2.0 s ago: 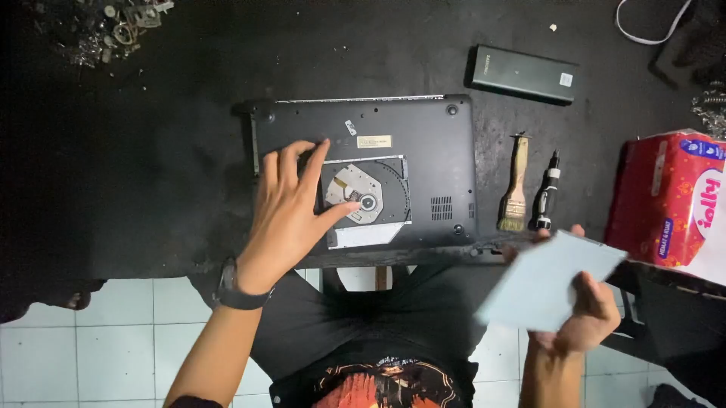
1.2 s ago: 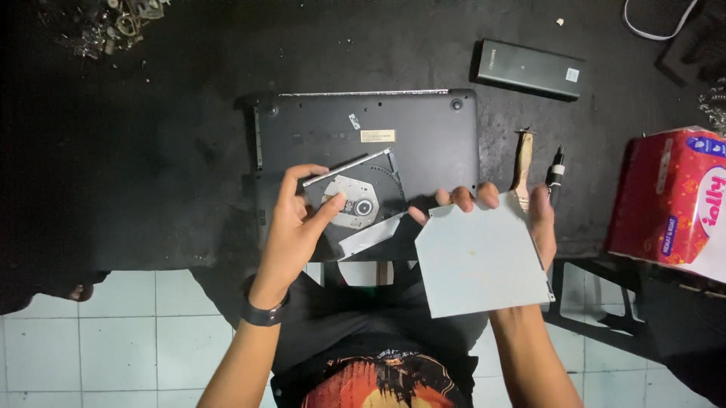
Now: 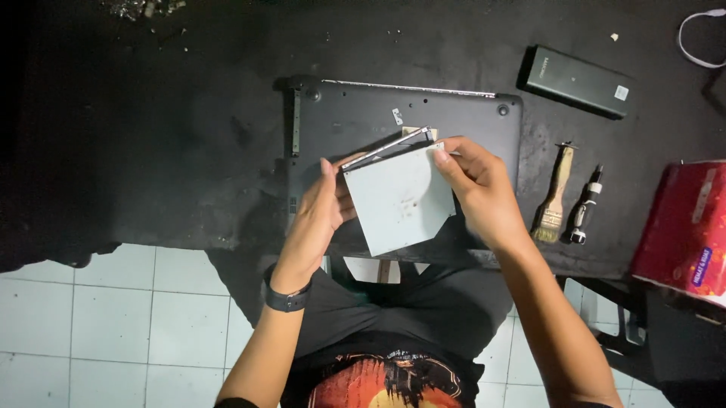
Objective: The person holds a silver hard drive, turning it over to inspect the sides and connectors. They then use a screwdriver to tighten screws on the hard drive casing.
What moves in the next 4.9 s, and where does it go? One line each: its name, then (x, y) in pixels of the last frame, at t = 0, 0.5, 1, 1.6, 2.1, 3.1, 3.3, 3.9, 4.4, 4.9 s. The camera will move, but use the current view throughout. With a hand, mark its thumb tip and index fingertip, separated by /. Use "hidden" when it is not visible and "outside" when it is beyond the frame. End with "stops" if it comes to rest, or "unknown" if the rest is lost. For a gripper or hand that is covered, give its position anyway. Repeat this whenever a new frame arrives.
slim optical drive body: (383, 152) (383, 145) (397, 179) (415, 226) (419, 241) (429, 299) (429, 285) (436, 298) (442, 313) (439, 311)
silver metal drive cover: (399, 199) (395, 189) (400, 191) (418, 241) (410, 255) (433, 310) (433, 295) (442, 303) (449, 319) (444, 316)
left hand: (319, 166)/(363, 159) (348, 174)/(361, 152) (354, 178)/(366, 158) (382, 257)/(377, 231) (383, 272)/(365, 260) (425, 307)/(429, 284) (426, 299)/(429, 276) (372, 333)/(454, 275) (377, 340)/(463, 286) (372, 332)/(461, 286)
right hand: (431, 151)/(422, 152) (430, 143)/(434, 140) (438, 156)/(449, 145) (482, 219)/(471, 198) (465, 248)/(456, 240) (457, 303)/(492, 277) (459, 286)/(493, 268) (441, 306)/(488, 267) (450, 321)/(497, 289) (446, 307)/(503, 291)

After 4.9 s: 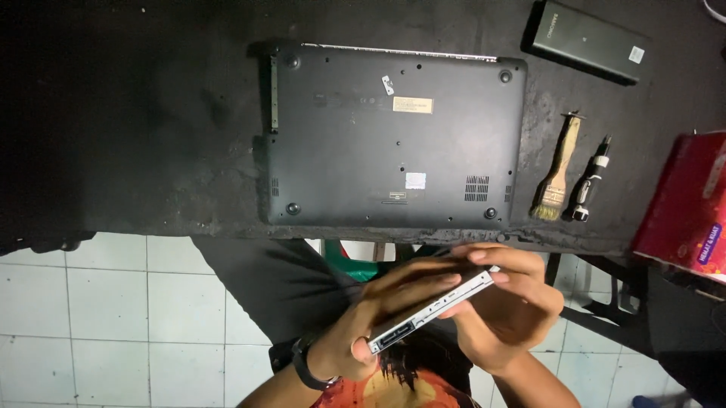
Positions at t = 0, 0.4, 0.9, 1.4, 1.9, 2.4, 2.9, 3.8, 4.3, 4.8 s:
slim optical drive body: (432, 309) (437, 310) (439, 318) (439, 335) (434, 327) (425, 329) (423, 328) (411, 348) (414, 357) (429, 374)
silver metal drive cover: (438, 315) (441, 316) (443, 326) (444, 346) (437, 337) (428, 335) (425, 334) (414, 354) (416, 363) (431, 380)
left hand: (355, 344)/(457, 281) (416, 339)/(456, 280) (432, 338)/(459, 290) (429, 338)/(455, 304) (435, 354)/(432, 303) (421, 346)/(416, 314) (410, 339)/(417, 308) (415, 358)/(418, 330) (414, 353)/(420, 337) (413, 355)/(433, 353)
right hand: (441, 301)/(503, 284) (457, 291)/(499, 269) (464, 298)/(504, 285) (467, 322)/(508, 309) (458, 327)/(493, 301) (451, 332)/(483, 311) (451, 331)/(477, 306) (426, 348)/(433, 326) (450, 369)/(432, 335) (475, 369)/(445, 346)

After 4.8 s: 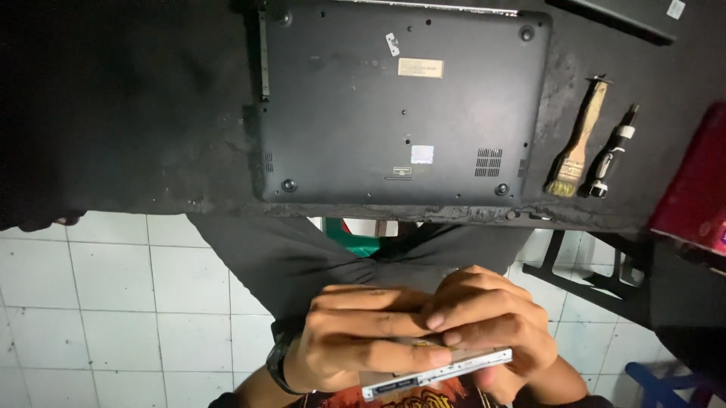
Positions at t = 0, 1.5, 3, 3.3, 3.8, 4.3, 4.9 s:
slim optical drive body: (437, 372) (480, 279) (427, 297) (426, 293) stops
silver metal drive cover: (439, 379) (486, 289) (430, 309) (430, 305) (430, 299) (426, 298) (422, 301)
left hand: (419, 353)/(441, 352) (416, 298)/(433, 270) (386, 308)/(443, 287) (389, 305)/(436, 282) (393, 303)/(436, 275) (393, 297)/(436, 267) (394, 295)/(447, 270)
right hand: (487, 367)/(453, 338) (505, 262)/(503, 255) (455, 299)/(454, 303) (450, 297)/(454, 298) (453, 288)/(455, 300) (449, 295)/(430, 296) (445, 291)/(428, 290)

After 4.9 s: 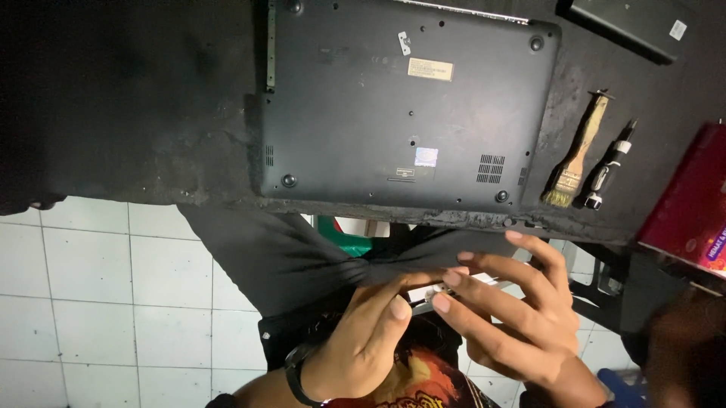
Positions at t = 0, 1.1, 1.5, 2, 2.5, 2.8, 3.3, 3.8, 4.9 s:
slim optical drive body: (431, 292) (427, 320) (438, 247) (399, 253) (361, 258) (362, 263) (363, 221) (390, 306) (391, 212)
silver metal drive cover: (428, 306) (429, 328) (432, 283) (396, 198) (406, 222) (404, 224) (406, 219) (431, 215) (432, 237)
left hand: (403, 299)/(452, 275) (415, 323)/(443, 301) (361, 271)/(401, 246) (313, 188)/(347, 139) (333, 186)/(378, 152) (337, 239)/(342, 201) (361, 234)/(421, 212) (363, 275)/(384, 249) (379, 252)/(384, 209)
right hand: (450, 296)/(434, 295) (447, 319)/(456, 304) (458, 290)/(513, 265) (440, 265)/(473, 205) (433, 286)/(423, 247) (433, 288)/(426, 255) (417, 295)/(414, 245) (435, 271)/(514, 204) (475, 228)/(472, 190)

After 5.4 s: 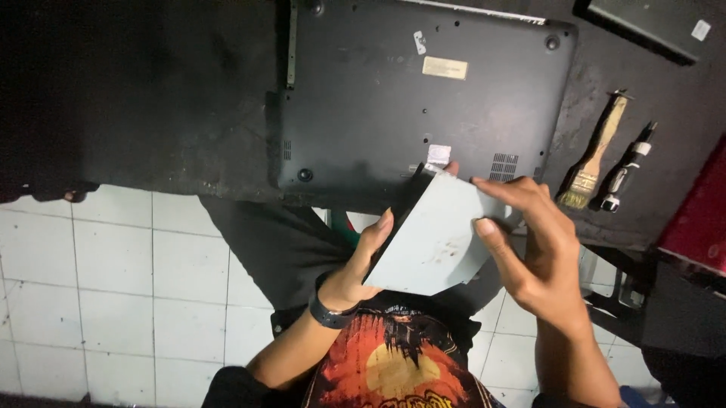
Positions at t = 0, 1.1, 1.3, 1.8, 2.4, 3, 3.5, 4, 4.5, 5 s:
slim optical drive body: (408, 204) (468, 311) (465, 313) (472, 296) (480, 282) (479, 280) (479, 279) (477, 279) (477, 270) (459, 274)
silver metal drive cover: (442, 233) (471, 320) (464, 322) (479, 314) (482, 303) (483, 295) (483, 292) (481, 293) (479, 281) (447, 288)
left hand: (390, 263)/(387, 216) (434, 304)/(467, 295) (432, 308)/(465, 294) (415, 313)/(499, 267) (409, 314)/(485, 265) (409, 314)/(484, 269) (406, 317)/(484, 267) (408, 314)/(485, 269) (410, 294)/(482, 257) (426, 341)/(476, 266)
right hand: (480, 227)/(483, 188) (480, 307)/(483, 291) (469, 306)/(475, 316) (455, 307)/(483, 320) (473, 321)/(452, 330) (480, 319)/(454, 331) (483, 313)/(449, 327) (467, 314)/(451, 331) (450, 298)/(463, 304) (454, 291)/(508, 248)

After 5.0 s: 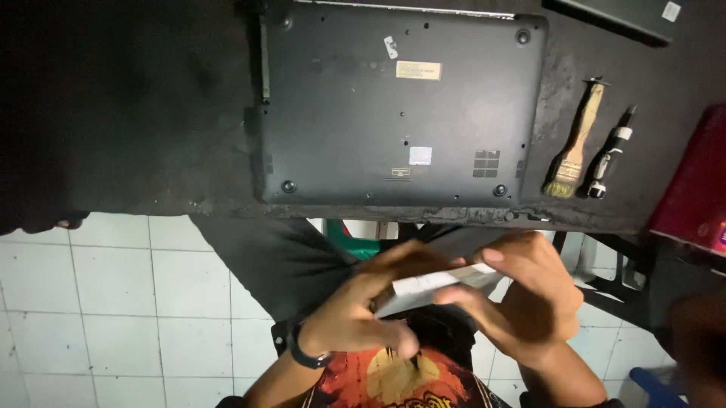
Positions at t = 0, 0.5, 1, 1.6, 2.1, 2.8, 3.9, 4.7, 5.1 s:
slim optical drive body: (442, 279) (441, 290) (443, 287) (402, 225) (406, 238) (410, 257) (428, 309) (421, 277) (407, 261)
silver metal drive cover: (431, 295) (442, 298) (445, 292) (403, 260) (386, 223) (416, 274) (430, 314) (422, 283) (408, 268)
left hand: (410, 352)/(458, 270) (410, 299)/(416, 272) (409, 292)/(408, 273) (382, 261)/(379, 245) (368, 249)/(356, 209) (382, 287)/(368, 257) (435, 317)/(430, 294) (424, 289)/(415, 268) (387, 269)/(388, 253)
right hand: (441, 295)/(490, 249) (483, 301)/(476, 274) (480, 293)/(473, 274) (454, 249)/(450, 253) (440, 258)/(443, 233) (472, 270)/(467, 252) (472, 323)/(457, 286) (464, 282)/(446, 261) (444, 268)/(453, 249)

